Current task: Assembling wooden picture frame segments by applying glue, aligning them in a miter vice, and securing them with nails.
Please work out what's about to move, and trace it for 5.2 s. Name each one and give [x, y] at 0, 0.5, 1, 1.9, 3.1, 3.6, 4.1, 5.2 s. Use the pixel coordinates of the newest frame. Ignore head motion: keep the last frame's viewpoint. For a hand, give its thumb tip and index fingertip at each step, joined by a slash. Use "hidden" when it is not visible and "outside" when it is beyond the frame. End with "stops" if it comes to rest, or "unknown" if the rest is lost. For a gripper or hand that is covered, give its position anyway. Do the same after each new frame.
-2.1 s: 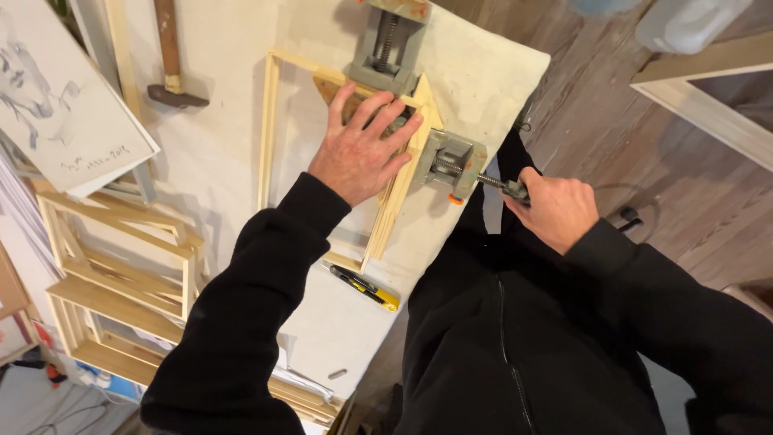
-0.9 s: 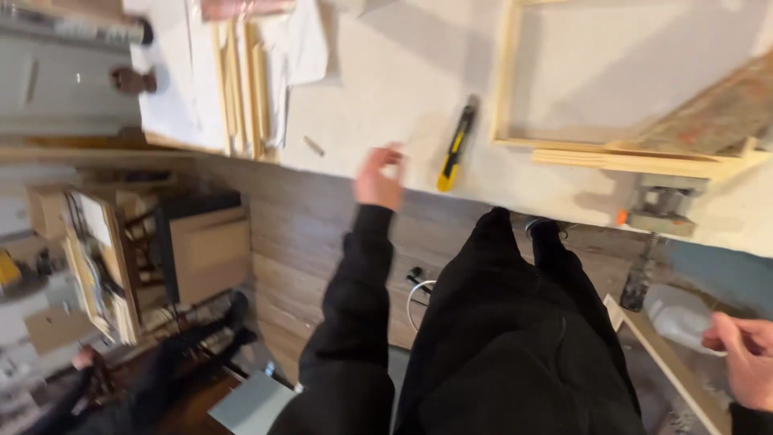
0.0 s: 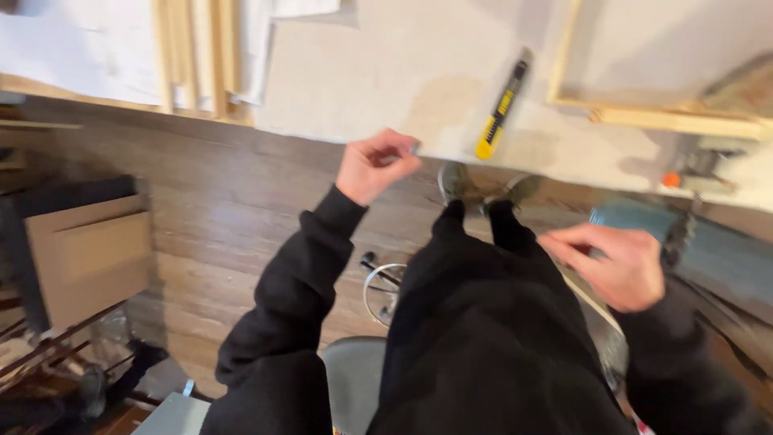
small metal strip of nails: [411, 147] [550, 240] [567, 241] [578, 199] [563, 135] stops
left hand: [413, 163]/[415, 148] [530, 242]/[538, 240] [549, 254]/[556, 250] [564, 201]/[569, 192] outside outside outside outside
right hand: [550, 247]/[553, 236] [553, 254]/[550, 227] [574, 264]/[573, 243] [661, 248]/[663, 248] outside unknown

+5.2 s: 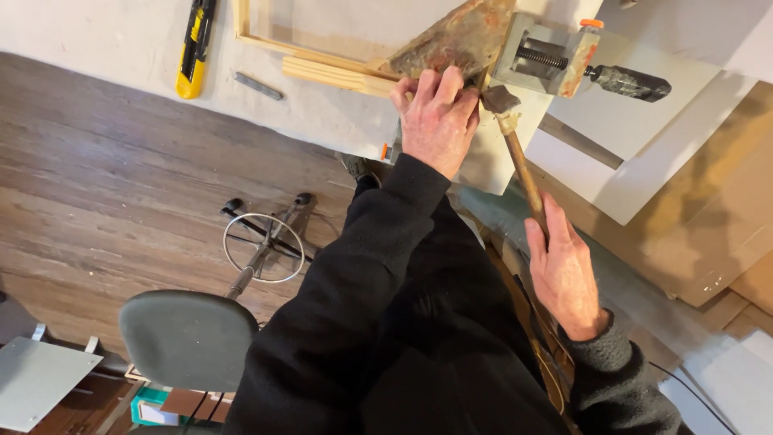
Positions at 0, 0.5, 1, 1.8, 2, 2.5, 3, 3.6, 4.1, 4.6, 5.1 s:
wooden-handled hammer: [522, 169] [545, 167] [594, 207] [513, 161] [522, 152] [507, 159] [534, 168] [508, 144] [546, 151] outside hidden
miter vise screw with worn black handle: [630, 83] [630, 83] [630, 83] [630, 83] [630, 83] [630, 83] [630, 83] [630, 83] [630, 83] [630, 83] [573, 103]
left hand: [475, 110]/[470, 101] [470, 105]/[468, 99] [480, 106]/[471, 23] [458, 98]/[471, 11] [458, 99]/[472, 13] [452, 100]/[465, 19] [452, 98]/[467, 18] [454, 103]/[469, 17] [453, 101]/[465, 10] [448, 110]/[464, 10] [392, 205]/[370, 201]
right hand: [531, 221]/[547, 191] [544, 227]/[559, 191] [565, 274]/[591, 242] [512, 229]/[519, 234] [514, 223]/[524, 223] [511, 225]/[524, 231] [516, 230]/[523, 230] [509, 218]/[521, 223] [535, 220]/[540, 217] outside [555, 126]/[564, 127]

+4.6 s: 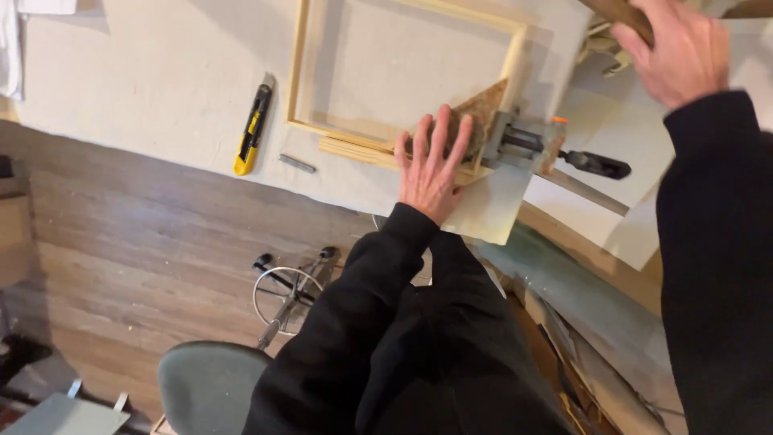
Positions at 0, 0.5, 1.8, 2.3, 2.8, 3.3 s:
miter vise screw with black handle: hidden [394, 264] [396, 278] [398, 274] [389, 282] hidden
miter vise screw with worn black handle: [597, 164] [571, 174] [600, 171] [599, 170] [593, 178] [591, 167]
left hand: [459, 186]/[466, 118] [413, 265]/[393, 261] [387, 271]/[408, 281] [396, 280]/[402, 279] [384, 273]/[406, 291] [462, 164]/[435, 101]
right hand: [619, 29]/[640, 14] [555, 194]/[565, 194] [592, 177]/[609, 162] [610, 149]/[594, 186] [591, 185]/[607, 175] [594, 175]/[622, 164]

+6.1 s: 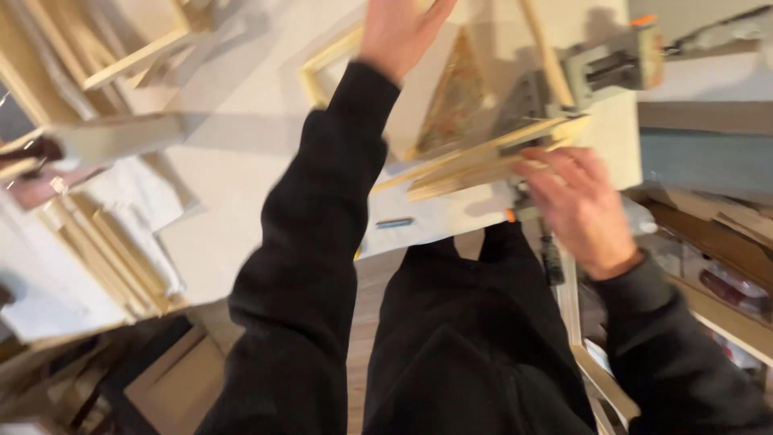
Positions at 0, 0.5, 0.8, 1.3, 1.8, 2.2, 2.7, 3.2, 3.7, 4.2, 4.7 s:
yellow and black utility knife: hidden [333, 219] [410, 273] [647, 200] [631, 202] [641, 191] [640, 196] [672, 179] [731, 191] [647, 237] [468, 267]
short wooden spacer strip: [471, 176] [444, 192] [482, 182] stops
right hand: [527, 195]/[510, 171] [499, 208]/[476, 187] [498, 260]/[465, 240] [620, 166]/[621, 149] [605, 170]/[602, 151] [608, 160]/[606, 142] [607, 164]/[606, 148] [617, 167]/[620, 154] [652, 188]/[660, 177] [592, 262]/[595, 248] [435, 300]/[433, 296]

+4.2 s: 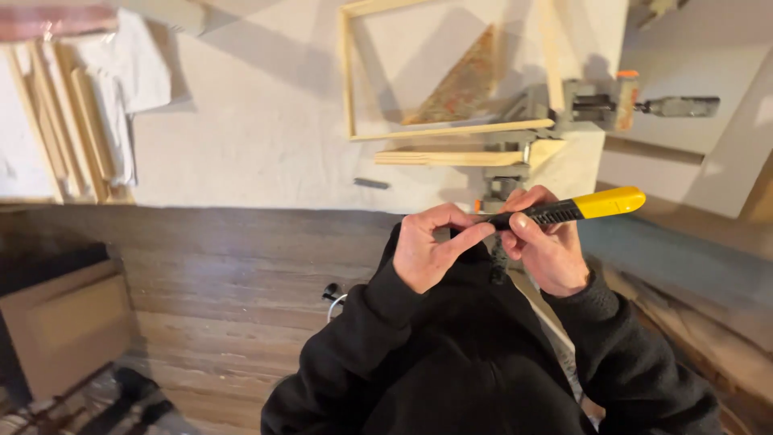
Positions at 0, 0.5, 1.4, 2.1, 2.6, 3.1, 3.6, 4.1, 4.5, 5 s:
yellow and black utility knife: [565, 210] [410, 200] [260, 159] stops
light wooden picture frame: [449, 63] [449, 63] [449, 63] [474, 49] [465, 66] [469, 68] [469, 69] [463, 69] [446, 67] [446, 67]
paint-stained triangular board: [461, 87] [461, 87] [461, 87] [461, 87] [461, 87] [461, 87] [543, 71] [550, 91] [557, 85] [523, 108]
left hand: [484, 232]/[477, 232] [252, 270]/[261, 270] [282, 247]/[297, 213] [358, 116]/[353, 92] [357, 129]/[353, 108] [434, 92]/[433, 58] [508, 73]/[527, 47] [533, 95]/[542, 64] [513, 119]/[511, 74] [435, 158]/[452, 130]
right hand: [517, 222]/[522, 212] [375, 221]/[375, 218] [330, 229]/[319, 203] [590, 21]/outside [582, 56]/[588, 39] [587, 48]/[598, 28] [583, 49]/[597, 14] [589, 42]/[599, 13] [576, 83]/[570, 51] [535, 137]/[504, 98]

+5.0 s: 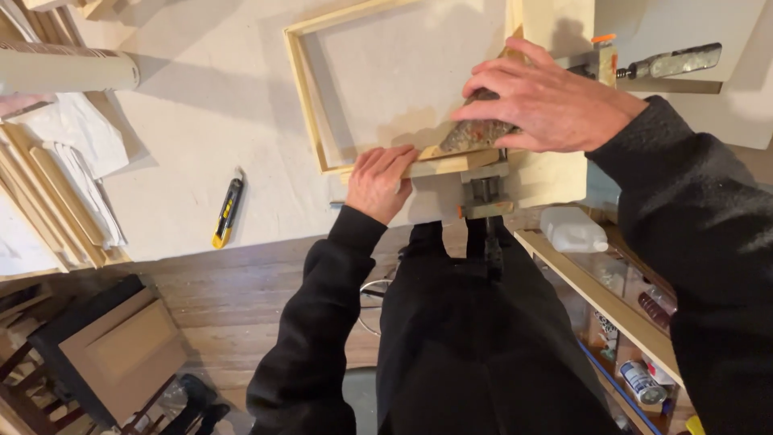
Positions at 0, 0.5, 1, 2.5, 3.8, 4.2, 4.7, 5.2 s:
paint-stained triangular board: [481, 123] [472, 123] [478, 116] [508, 85] stops
short wooden spacer strip: [425, 167] [427, 167] [437, 166] [482, 146] [488, 144] [491, 143] stops
left hand: [405, 182]/[415, 152] [403, 184]/[413, 155] [403, 184]/[410, 151] [464, 172]/[487, 156] [478, 166]/[489, 153] [481, 168]/[490, 154] [482, 170]/[490, 157] [486, 173]/[494, 159]
right hand: [500, 152]/[458, 117] [495, 124]/[448, 115] [498, 135]/[469, 102] [499, 261]/[512, 248] [515, 253]/[498, 252] [513, 254]/[490, 255] [520, 254]/[489, 253] [525, 251]/[509, 255]

